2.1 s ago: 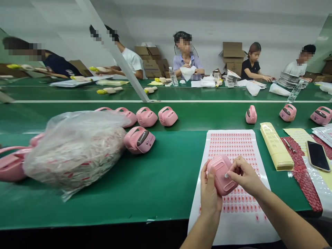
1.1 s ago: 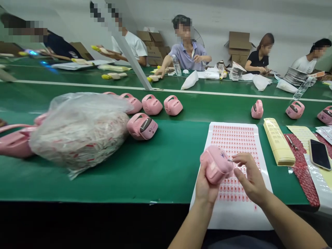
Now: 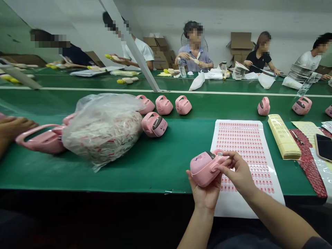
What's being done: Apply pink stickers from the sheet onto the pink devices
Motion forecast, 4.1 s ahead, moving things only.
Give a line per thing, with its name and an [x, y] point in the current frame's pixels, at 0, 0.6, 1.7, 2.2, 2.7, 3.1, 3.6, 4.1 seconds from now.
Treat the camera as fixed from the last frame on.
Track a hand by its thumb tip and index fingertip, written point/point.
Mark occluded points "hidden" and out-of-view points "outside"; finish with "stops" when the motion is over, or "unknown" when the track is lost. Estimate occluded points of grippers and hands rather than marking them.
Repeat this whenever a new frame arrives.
pink toy speaker with handle: [206, 169] [211, 169] [166, 176] [201, 179] [222, 186] [223, 185] [223, 187] [232, 191]
left hand: [190, 168]/[208, 156] [197, 169]/[214, 158] [138, 186]/[165, 161] [211, 192]/[184, 166] [223, 197]/[215, 174] [225, 197]/[216, 173] [225, 196]/[217, 174] [233, 211]/[224, 183]
right hand: [220, 166]/[222, 156] [223, 165]/[226, 163] [211, 196]/[206, 184] [230, 162]/[231, 150] [227, 174]/[221, 161] [229, 174]/[225, 169] [229, 182]/[222, 168] [230, 165]/[223, 149]

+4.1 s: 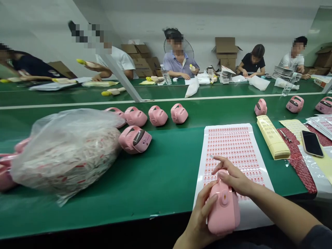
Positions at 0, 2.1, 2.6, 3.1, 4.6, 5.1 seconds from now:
pink toy speaker with handle: [224, 206] [241, 103] stops
pink toy speaker with handle: [179, 113] [179, 113] [179, 113] [179, 113] [219, 161] [215, 188]
right hand: [219, 177]/[212, 160] [275, 129]/[275, 130] [277, 132]/[276, 133] [249, 133]/[250, 136] [216, 174]/[221, 171] [240, 163]/[244, 165]

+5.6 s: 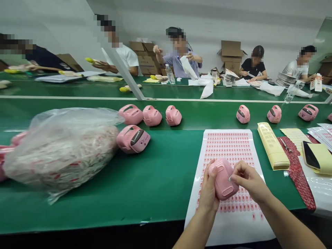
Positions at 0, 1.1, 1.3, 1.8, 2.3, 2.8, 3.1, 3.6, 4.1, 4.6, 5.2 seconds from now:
pink toy speaker with handle: [224, 178] [221, 175] [220, 175] [224, 175] [209, 188] [205, 199] [208, 199] [222, 191] [223, 187] [221, 187] [228, 191]
white sheet of pink stickers: [231, 180] [231, 180] [231, 180] [231, 180] [231, 180] [229, 179] [226, 179] [230, 190] stops
left hand: [215, 165]/[215, 161] [216, 163]/[212, 159] [216, 163]/[211, 160] [219, 167]/[222, 162] [198, 187]/[201, 175] [194, 203]/[195, 185] [197, 199]/[199, 182] [203, 187]/[216, 176] [210, 186]/[223, 172] [209, 185]/[222, 173] [213, 186]/[225, 173]
right hand: [229, 177]/[234, 180] [228, 173]/[232, 177] [228, 172]/[231, 177] [237, 166]/[233, 161] [246, 214]/[243, 192] [267, 215]/[262, 197] [265, 215]/[259, 208] [248, 184]/[252, 177] [238, 183]/[239, 182] [237, 186]/[247, 171] [251, 180]/[248, 165]

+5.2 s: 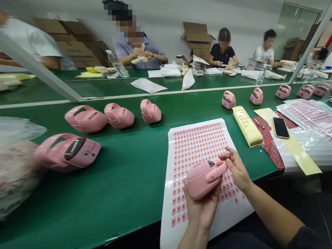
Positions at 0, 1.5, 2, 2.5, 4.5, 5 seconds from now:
pink toy speaker with handle: [204, 178] [212, 190] [213, 189] [211, 190] [212, 98] [212, 98]
pink toy speaker with handle: [150, 111] [150, 111] [150, 111] [150, 111] [150, 111] [164, 105]
left hand: [190, 179]/[202, 163] [209, 203]/[202, 180] [209, 207]/[199, 178] [214, 206]/[203, 179] [182, 134]/[181, 133] [161, 102]/[159, 107]
right hand: [227, 162]/[224, 150] [215, 179]/[208, 153] [216, 177]/[212, 159] [211, 185]/[220, 146] [248, 122]/[249, 124] [247, 120]/[246, 123]

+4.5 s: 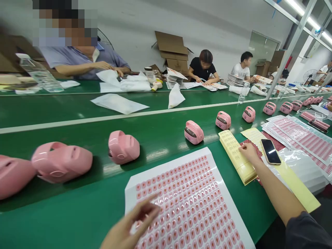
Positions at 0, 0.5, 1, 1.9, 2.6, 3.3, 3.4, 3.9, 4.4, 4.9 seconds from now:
pink toy speaker with handle: [124, 147] [125, 147] [127, 155] outside [185, 237] [185, 237] [184, 236] [179, 230] [176, 235] [174, 237]
left hand: [155, 196]/[154, 186] [121, 139]/[116, 147] [142, 162]/[138, 169] outside/[200, 215] outside/[161, 226] outside/[160, 230] outside/[160, 229] outside/[162, 224] outside/[170, 221] outside/[168, 222]
right hand: [240, 148]/[241, 151] [240, 148]/[239, 151] [241, 146]/[240, 148] [201, 212]/[205, 167] [194, 243]/[201, 239] [190, 240]/[199, 240] [191, 237]/[199, 240] [233, 235]/[224, 218] outside outside/[235, 243]

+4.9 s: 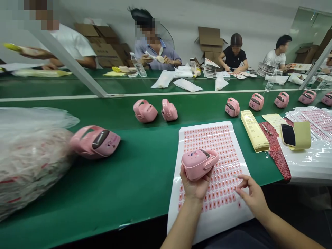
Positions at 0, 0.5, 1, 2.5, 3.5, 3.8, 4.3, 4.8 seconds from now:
pink toy speaker with handle: [199, 164] [204, 164] [204, 165] [199, 173] [216, 187] [215, 187] [217, 181] [215, 108]
left hand: [185, 164]/[196, 152] [192, 165]/[204, 152] [193, 166]/[208, 152] [194, 178]/[191, 163] [215, 204]/[207, 173] [215, 205]/[208, 175] [212, 206]/[199, 162] [198, 155]/[200, 154]
right hand: [236, 187]/[236, 177] [215, 160]/[219, 149] [218, 162]/[218, 156] [237, 188]/[239, 170] [220, 177]/[223, 153] [216, 183]/[227, 151] [216, 158]/[213, 148] [217, 105]/[222, 94]

